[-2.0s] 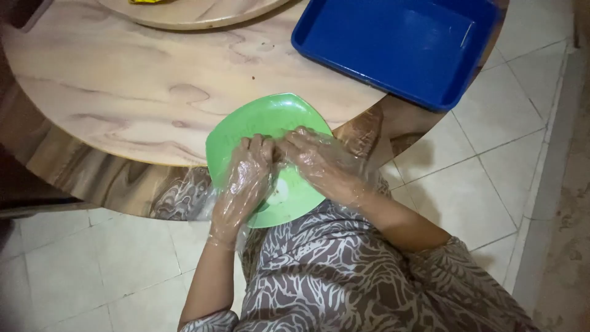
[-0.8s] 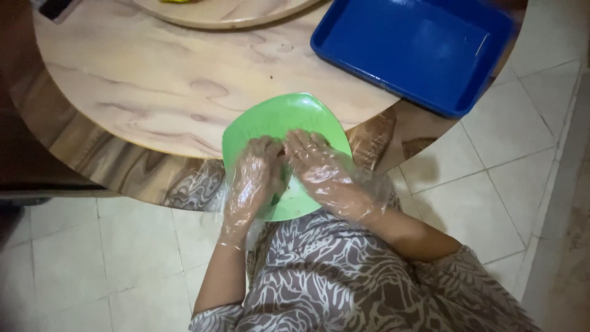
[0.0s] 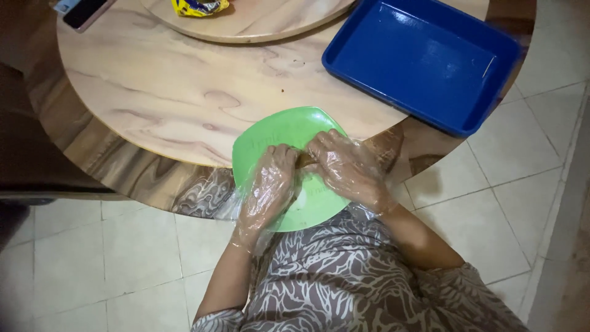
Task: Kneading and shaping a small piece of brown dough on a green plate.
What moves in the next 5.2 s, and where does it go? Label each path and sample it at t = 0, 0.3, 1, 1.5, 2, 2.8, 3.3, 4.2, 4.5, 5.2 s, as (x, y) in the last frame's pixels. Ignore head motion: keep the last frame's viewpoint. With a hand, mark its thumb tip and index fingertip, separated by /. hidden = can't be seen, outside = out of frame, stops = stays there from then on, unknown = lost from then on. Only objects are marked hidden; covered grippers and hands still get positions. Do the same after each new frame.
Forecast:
brown dough piece: (302, 159) (302, 163) (301, 164) (297, 172) (299, 172) (289, 187) (293, 171) (299, 168) (302, 163) (297, 163)
left hand: (302, 172)/(296, 159) (304, 161)/(303, 163) (312, 177)/(303, 159) (307, 179)/(300, 170) (303, 190)/(303, 156) (301, 196)/(311, 178) (304, 186)/(293, 161) (319, 198)/(289, 129) (315, 191)/(287, 146) (295, 180)/(293, 158)
right hand: (311, 164)/(311, 152) (302, 178)/(300, 157) (312, 163)/(301, 154) (302, 177)/(286, 157) (308, 177)/(292, 152) (303, 175)/(290, 170) (300, 177)/(281, 152) (300, 181)/(290, 139) (307, 180)/(292, 147) (303, 163)/(295, 158)

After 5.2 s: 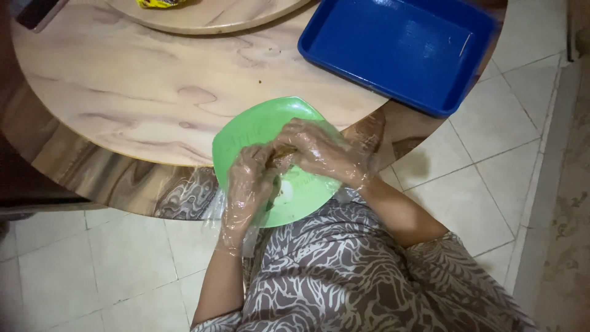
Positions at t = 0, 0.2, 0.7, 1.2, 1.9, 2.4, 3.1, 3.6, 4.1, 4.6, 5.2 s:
brown dough piece: (280, 154) (280, 154) (279, 159) (272, 162) (274, 156) (278, 158) (267, 163) (275, 155) (279, 157) (275, 166) (273, 152)
left hand: (279, 171)/(276, 149) (279, 170)/(276, 153) (270, 184)/(261, 147) (267, 175)/(267, 159) (283, 164)/(277, 156) (275, 172)/(270, 155) (272, 177)/(266, 158) (268, 175)/(269, 154) (282, 163)/(273, 155) (295, 174)/(285, 143) (278, 166)/(275, 145)
right hand: (286, 154)/(278, 148) (285, 156)/(281, 148) (303, 156)/(281, 136) (296, 153)/(286, 148) (283, 149)/(277, 151) (298, 146)/(288, 138) (265, 166)/(271, 159) (292, 161)/(275, 143) (292, 167)/(272, 146) (274, 176)/(252, 141) (273, 158)/(262, 145)

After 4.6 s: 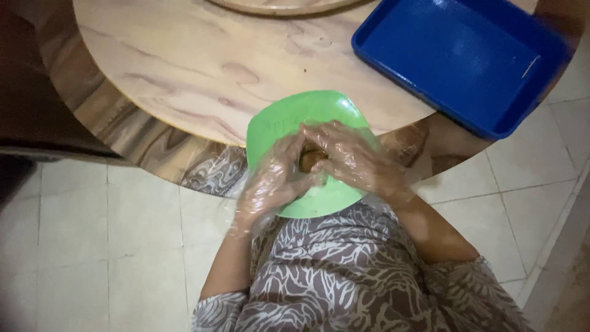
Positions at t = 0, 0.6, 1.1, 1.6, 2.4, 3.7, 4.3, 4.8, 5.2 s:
brown dough piece: (313, 160) (310, 144) (310, 148) (310, 151) (297, 145) (313, 148) (298, 149) (294, 159) (304, 153)
left hand: (331, 171)/(325, 138) (310, 159)/(311, 137) (308, 177)/(306, 138) (304, 167)/(302, 134) (304, 156)/(298, 141) (316, 175)/(303, 140) (317, 180)/(290, 135) (314, 177)/(290, 138) (314, 174)/(290, 136)
right hand: (311, 170)/(297, 131) (310, 151)/(302, 136) (327, 158)/(315, 131) (326, 175)/(313, 134) (303, 152)/(298, 145) (318, 167)/(320, 130) (300, 177)/(300, 140) (301, 177)/(291, 148) (312, 171)/(294, 137)

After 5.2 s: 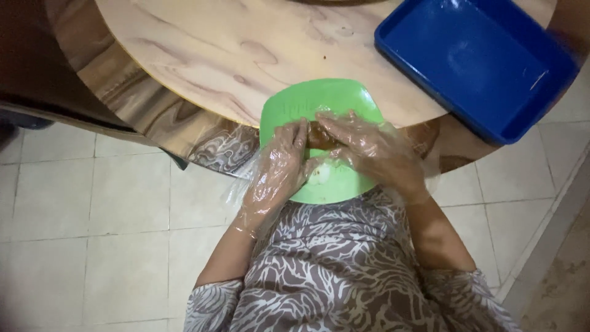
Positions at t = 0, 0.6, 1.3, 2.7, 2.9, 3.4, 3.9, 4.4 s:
brown dough piece: (320, 137) (326, 130) (326, 128) (325, 128) (322, 126) (323, 132) (312, 134) (320, 133)
left hand: (325, 159)/(305, 120) (312, 134)/(313, 139) (314, 138)/(324, 111) (316, 125)/(313, 119) (322, 139)/(316, 122) (316, 149)/(313, 129) (306, 154)/(307, 124) (312, 146)/(308, 134)
right hand: (328, 154)/(313, 119) (340, 142)/(323, 123) (344, 121)/(338, 116) (341, 122)/(331, 98) (328, 128)/(316, 103) (324, 141)/(319, 103) (338, 146)/(317, 120) (348, 135)/(327, 120)

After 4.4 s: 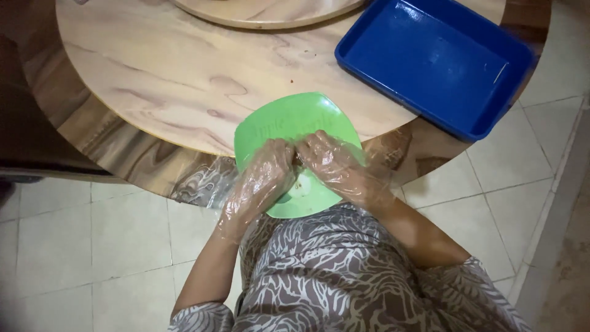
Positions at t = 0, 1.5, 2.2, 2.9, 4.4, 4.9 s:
left hand: (291, 168)/(286, 157) (294, 170)/(289, 146) (318, 182)/(300, 137) (281, 174)/(272, 128) (295, 164)/(289, 138) (284, 177)/(286, 147)
right hand: (322, 153)/(298, 143) (309, 156)/(298, 143) (296, 193)/(293, 136) (322, 153)/(306, 126) (316, 156)/(305, 134) (322, 167)/(292, 148)

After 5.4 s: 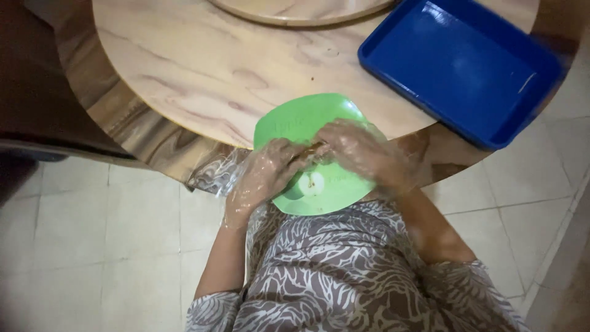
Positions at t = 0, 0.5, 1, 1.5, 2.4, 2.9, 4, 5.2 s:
brown dough piece: (312, 149) (303, 151) (306, 148) (304, 149) (313, 148) (327, 148) (325, 148) (316, 149)
left hand: (305, 165)/(305, 148) (308, 166)/(300, 132) (304, 158)/(298, 147) (302, 150)/(298, 141) (308, 157)/(301, 148) (320, 158)/(310, 143) (306, 162)/(306, 147) (284, 146)/(302, 133)
right hand: (327, 151)/(315, 132) (310, 177)/(303, 145) (311, 151)/(306, 151) (326, 156)/(305, 140) (321, 149)/(318, 146) (339, 150)/(338, 146) (340, 152)/(341, 142) (350, 169)/(321, 133)

